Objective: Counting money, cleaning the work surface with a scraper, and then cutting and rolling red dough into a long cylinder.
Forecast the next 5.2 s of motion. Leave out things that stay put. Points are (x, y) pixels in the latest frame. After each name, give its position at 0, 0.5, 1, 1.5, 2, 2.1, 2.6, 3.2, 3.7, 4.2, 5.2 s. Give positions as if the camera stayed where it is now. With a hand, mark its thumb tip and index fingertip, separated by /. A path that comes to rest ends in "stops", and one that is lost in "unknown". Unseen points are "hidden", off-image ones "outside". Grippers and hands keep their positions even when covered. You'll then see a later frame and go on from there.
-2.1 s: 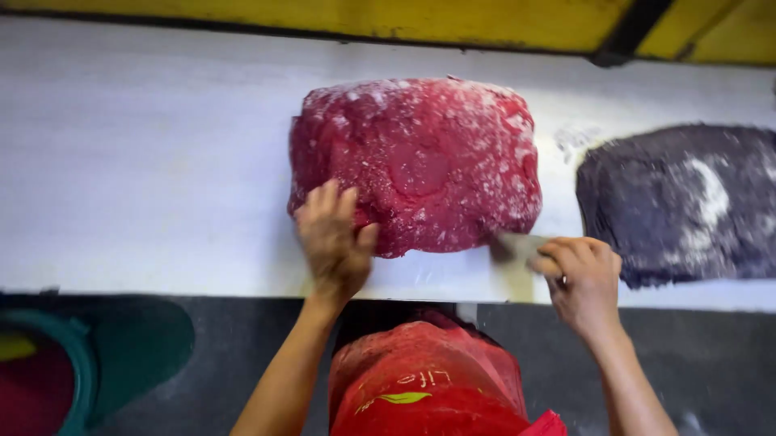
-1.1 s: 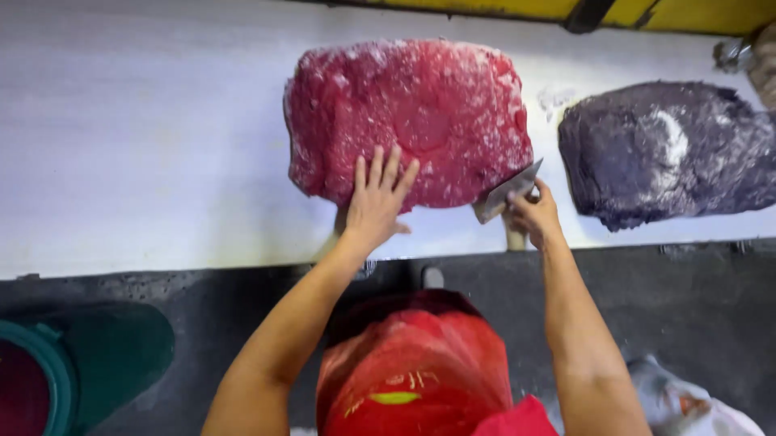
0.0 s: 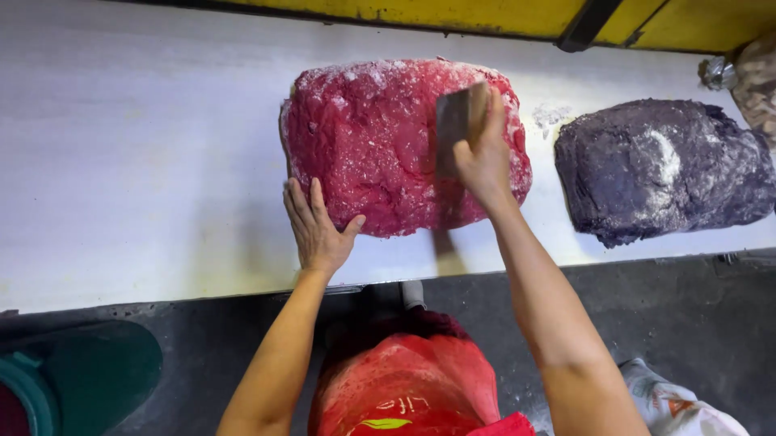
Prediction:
metal dough scraper: (461, 127) (427, 69) (432, 149) (456, 185) (487, 61) (482, 61) (487, 110) (496, 171) (373, 66) (378, 149) (377, 198)
left hand: (364, 216)/(313, 179) (365, 213)/(313, 175) (362, 214)/(311, 178) (353, 204)/(307, 167) (352, 199)/(312, 164) (353, 199)/(312, 163) (348, 199)/(308, 167) (355, 207)/(307, 172) (350, 201)/(306, 167) (347, 205)/(303, 172) (350, 213)/(306, 172)
right hand: (468, 147)/(493, 88) (438, 86)/(448, 20) (447, 158)/(445, 96) (467, 201)/(483, 144) (505, 68)/(510, 8) (500, 64)/(499, 13) (503, 114)/(497, 59) (494, 188)/(517, 128) (382, 64)/(384, 4) (393, 154)/(384, 93) (364, 224)/(382, 184)

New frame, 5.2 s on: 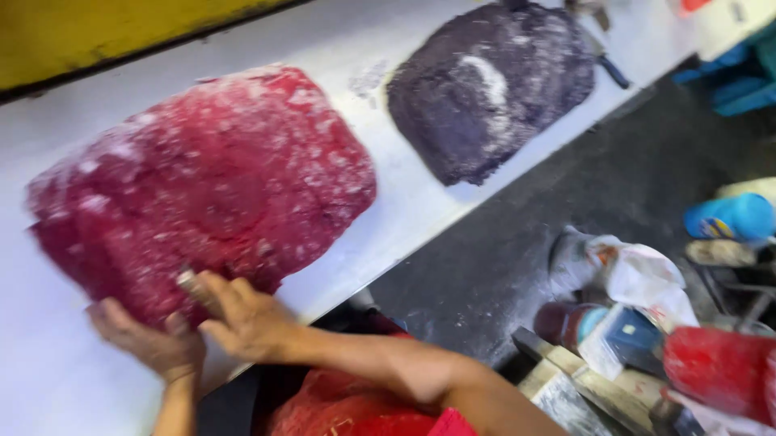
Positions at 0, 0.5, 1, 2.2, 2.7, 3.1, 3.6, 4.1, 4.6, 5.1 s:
metal dough scraper: (200, 291) (193, 245) (81, 151) (116, 240) (150, 202) (86, 260) (231, 263) (179, 320) (148, 157) (139, 89)
floured red dough block: (206, 194) (206, 208) (190, 216) (209, 206) (234, 196) (245, 176) stops
tapered red dough piece: hidden hidden hidden hidden hidden (110, 305) (120, 291) (93, 341) outside outside
left hand: (182, 319)/(104, 299) (163, 324)/(86, 315) (18, 293)/outside (5, 183)/outside (64, 191)/(58, 191) (24, 246)/outside (111, 233)/(117, 243) (78, 286)/(87, 286) outside (3, 208)/outside
right hand: (200, 327)/(196, 273) (185, 259)/(191, 221) (76, 151)/(87, 128) (125, 245)/(128, 223) (153, 223)/(164, 199) (98, 268)/(97, 250) (230, 280)/(241, 264) (188, 339)/(189, 317) (144, 159)/(146, 134) (154, 111)/(157, 79)

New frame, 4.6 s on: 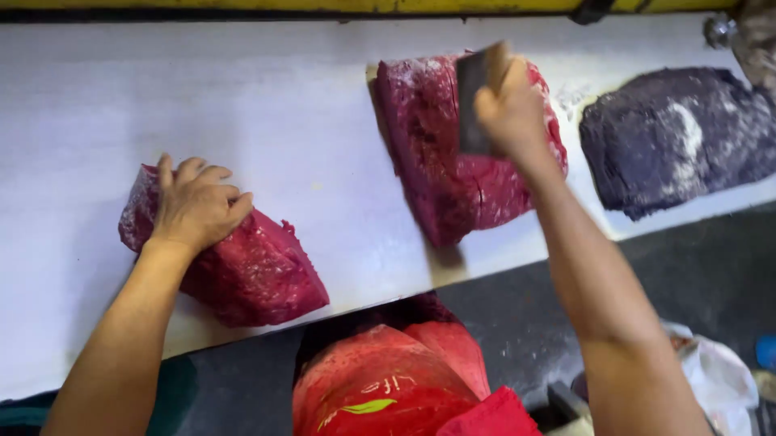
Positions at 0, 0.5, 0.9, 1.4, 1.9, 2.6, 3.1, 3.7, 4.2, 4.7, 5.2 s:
metal dough scraper: (480, 99) (445, 48) (434, 64) (478, 123) (441, 114) (491, 196) (463, 192) (604, 127) (516, 55) (488, 56) (539, 84)
floured red dough block: (467, 148) (467, 148) (477, 153) (468, 146) (473, 137) (493, 128) (493, 128) (493, 128) (493, 128) (499, 158) (491, 143)
red dough slab: hidden hidden hidden hidden hidden (409, 168) (405, 171) (369, 193) (370, 198) (360, 188) (360, 188)
left hand: (251, 201)/(240, 204) (354, 101)/(336, 68) (419, 59)/(415, 81) (394, 65)/(384, 86) (412, 73)/(396, 94) (438, 108)/(409, 130) (433, 116)/(415, 134) (407, 186)/(392, 165) (421, 191)/(408, 160) (471, 50)/(461, 65) (447, 64)/(438, 77)
right hand: (482, 100)/(487, 82) (449, 68)/(460, 45) (430, 70)/(444, 67) (488, 118)/(487, 103) (443, 127)/(452, 114) (492, 207)/(506, 199) (464, 214)/(472, 196) (595, 126)/(615, 109) (515, 52)/(526, 32) (479, 64)/(495, 52) (544, 83)/(554, 64)

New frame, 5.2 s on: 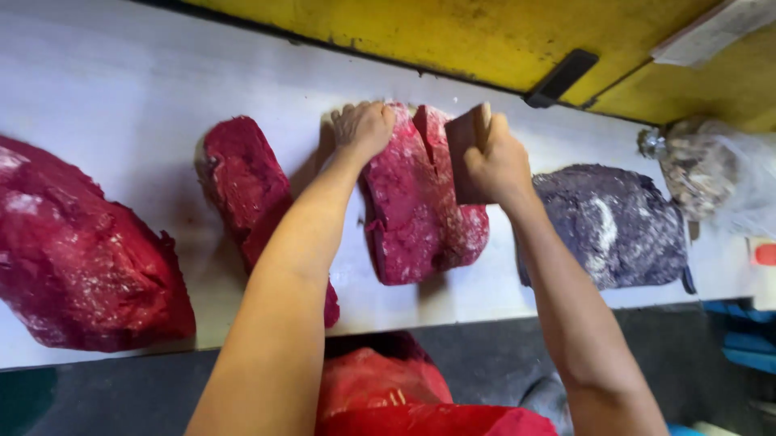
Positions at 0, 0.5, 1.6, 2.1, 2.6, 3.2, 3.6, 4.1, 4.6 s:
metal dough scraper: (468, 151) (432, 166) (440, 226) (436, 255) (577, 220) hidden hidden hidden hidden
floured red dough block: (424, 196) (425, 197) (452, 177) stops
tapered red dough piece: (85, 252) (85, 252) (85, 252) (85, 252) (85, 252) (94, 243) (123, 237) (4, 200) (12, 250)
red dough slab: hidden hidden (387, 196) (365, 222) (369, 210) stops
left hand: (391, 110)/(384, 119) (419, 97)/(395, 109) (396, 119)/(378, 141) (386, 139)/(363, 154) (358, 198)/(331, 161) outside (9, 135)/outside outside outside
right hand: (472, 151)/(484, 136) (431, 176)/(438, 161) (438, 241)/(449, 219) (431, 287)/(435, 243) (576, 225)/(566, 212) (196, 346)/(195, 264) (71, 316)/(138, 218) (13, 257)/outside outside

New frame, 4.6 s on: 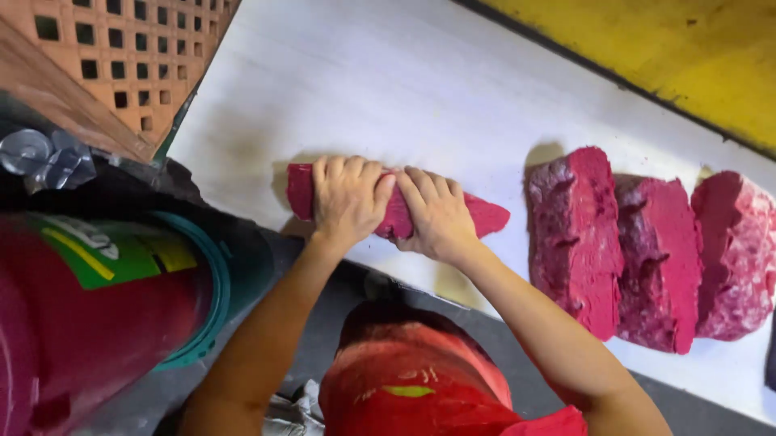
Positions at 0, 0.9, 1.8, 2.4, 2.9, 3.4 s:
tapered red dough piece: (395, 203) (403, 176) (410, 155) (410, 145) (415, 143) (407, 119)
left hand: (394, 180)/(378, 173) (388, 206)/(408, 144) (464, 189)/(455, 129) (419, 157)/(413, 101) (383, 194)/(369, 115) (391, 161)/(365, 80)
right hand: (403, 244)/(398, 176) (399, 222)/(414, 143) (440, 127)/(450, 118) (406, 134)/(425, 107) (394, 159)/(418, 113) (392, 123)/(410, 83)

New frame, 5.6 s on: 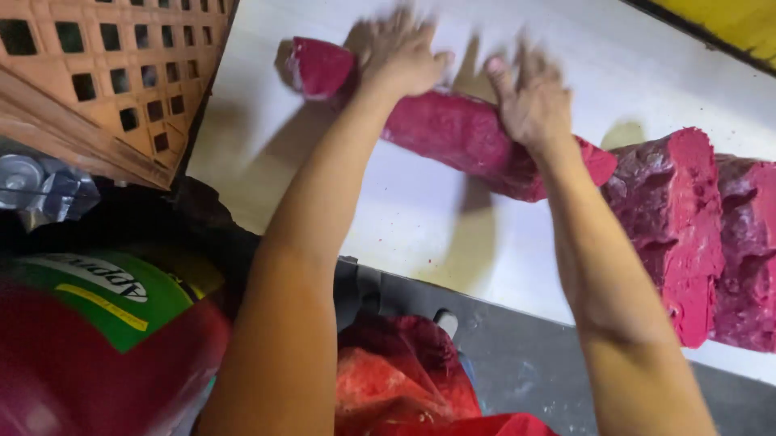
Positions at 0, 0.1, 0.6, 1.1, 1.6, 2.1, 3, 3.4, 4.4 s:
tapered red dough piece: (451, 127) (441, 134) (427, 203) (425, 248) (415, 178) (415, 199) (440, 160) (424, 186) (431, 176)
right hand: (496, 61)/(527, 26) (467, 113)/(484, 84) (454, 210)/(468, 181) (441, 318)/(466, 276) (487, 194)/(498, 185) (491, 269)/(524, 198) (609, 240)/(584, 220) (612, 233)/(593, 209) (520, 285)/(565, 227)

